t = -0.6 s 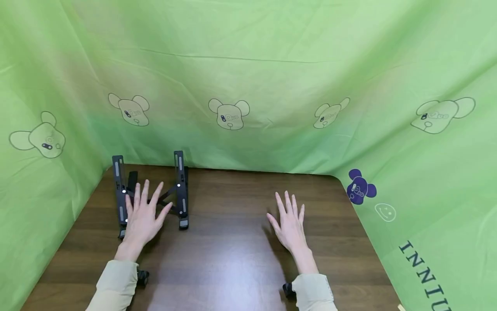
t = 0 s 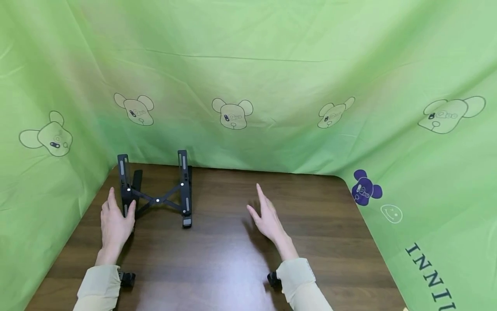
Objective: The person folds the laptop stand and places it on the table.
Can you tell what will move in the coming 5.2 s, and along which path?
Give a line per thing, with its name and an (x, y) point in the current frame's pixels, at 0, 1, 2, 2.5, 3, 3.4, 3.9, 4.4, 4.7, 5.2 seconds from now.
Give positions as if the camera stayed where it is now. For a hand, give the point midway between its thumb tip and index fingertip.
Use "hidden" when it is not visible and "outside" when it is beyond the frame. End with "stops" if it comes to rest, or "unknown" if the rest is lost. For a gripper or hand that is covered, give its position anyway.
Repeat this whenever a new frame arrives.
black folding laptop stand: (158, 200) (158, 200) (162, 201) (170, 205) (174, 206) (177, 207) (182, 208) (186, 208) (190, 209) (195, 209)
left hand: (136, 194) (137, 187) (141, 188) (149, 192) (153, 192) (157, 193) (164, 192) (168, 192) (173, 192) (178, 191)
right hand: (266, 195) (223, 194) (224, 198) (224, 195) (225, 194) (226, 194) (227, 192) (230, 189) (234, 189) (238, 190)

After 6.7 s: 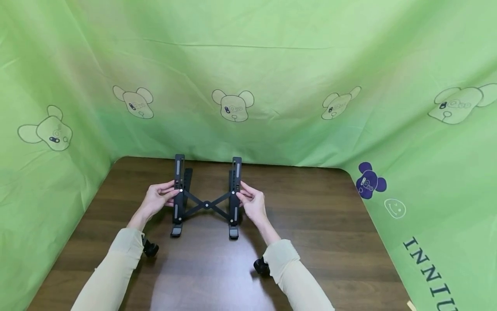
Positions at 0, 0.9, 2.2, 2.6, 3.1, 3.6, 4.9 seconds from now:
black folding laptop stand: (207, 206) (211, 204) (212, 204) (214, 202) (213, 202) (214, 201) (217, 198)
left hand: (191, 186) (197, 185) (197, 185) (199, 186) (200, 185) (201, 184) (206, 184)

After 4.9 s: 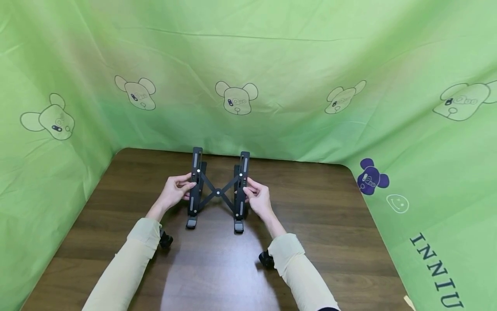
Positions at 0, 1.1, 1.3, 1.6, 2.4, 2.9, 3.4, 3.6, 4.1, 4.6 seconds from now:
black folding laptop stand: (218, 193) (220, 191) (220, 190) (220, 191) (222, 190) (223, 189) (224, 189) (225, 188) (227, 187) (230, 187)
left hand: (207, 178) (210, 179) (211, 179) (211, 179) (214, 180) (216, 180) (219, 180) (219, 180) (224, 181) (229, 181)

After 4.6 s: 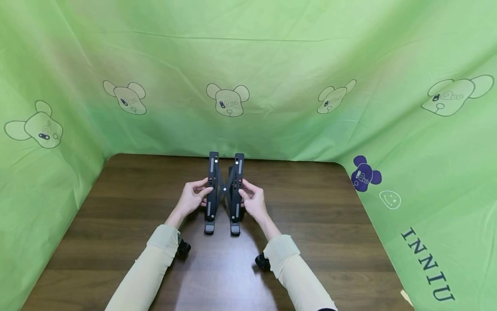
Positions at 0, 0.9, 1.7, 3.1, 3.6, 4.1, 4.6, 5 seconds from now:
left hand: (223, 183) (231, 183) (237, 184) (239, 183) (238, 181) (236, 202) (234, 213) (235, 213)
right hand: (253, 185) (254, 185) (254, 185) (251, 184) (252, 183) (264, 168) (258, 158) (255, 157)

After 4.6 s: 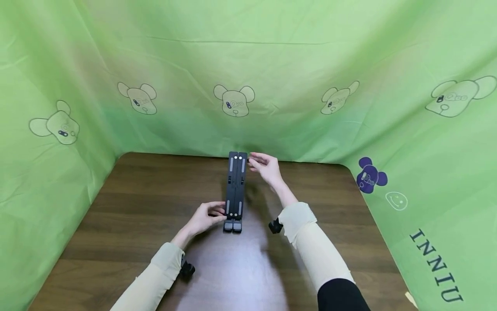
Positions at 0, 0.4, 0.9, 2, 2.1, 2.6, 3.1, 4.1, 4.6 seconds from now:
black folding laptop stand: (235, 187) (236, 188) (235, 188) (240, 187) (240, 187) (241, 186) (243, 186) stops
right hand: (263, 157) (259, 156) (258, 159) (264, 160) (264, 161) (267, 162) (271, 164) (274, 167) (276, 170)

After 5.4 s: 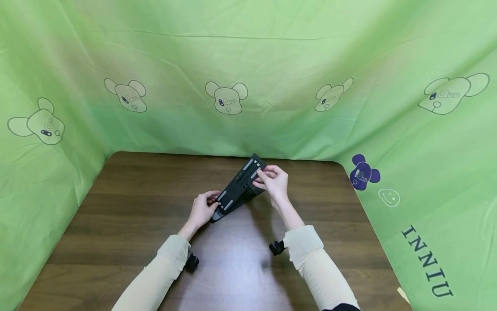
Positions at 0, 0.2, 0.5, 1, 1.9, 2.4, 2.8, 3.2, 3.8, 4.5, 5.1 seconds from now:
left hand: (232, 198) (227, 197) (221, 201) (224, 208) (221, 207) (219, 204) (219, 202) (219, 199) (222, 196) (223, 193) (222, 189)
right hand: (272, 170) (276, 164) (279, 159) (275, 158) (276, 162) (278, 166) (279, 167) (281, 171) (282, 176) (284, 180) (282, 181)

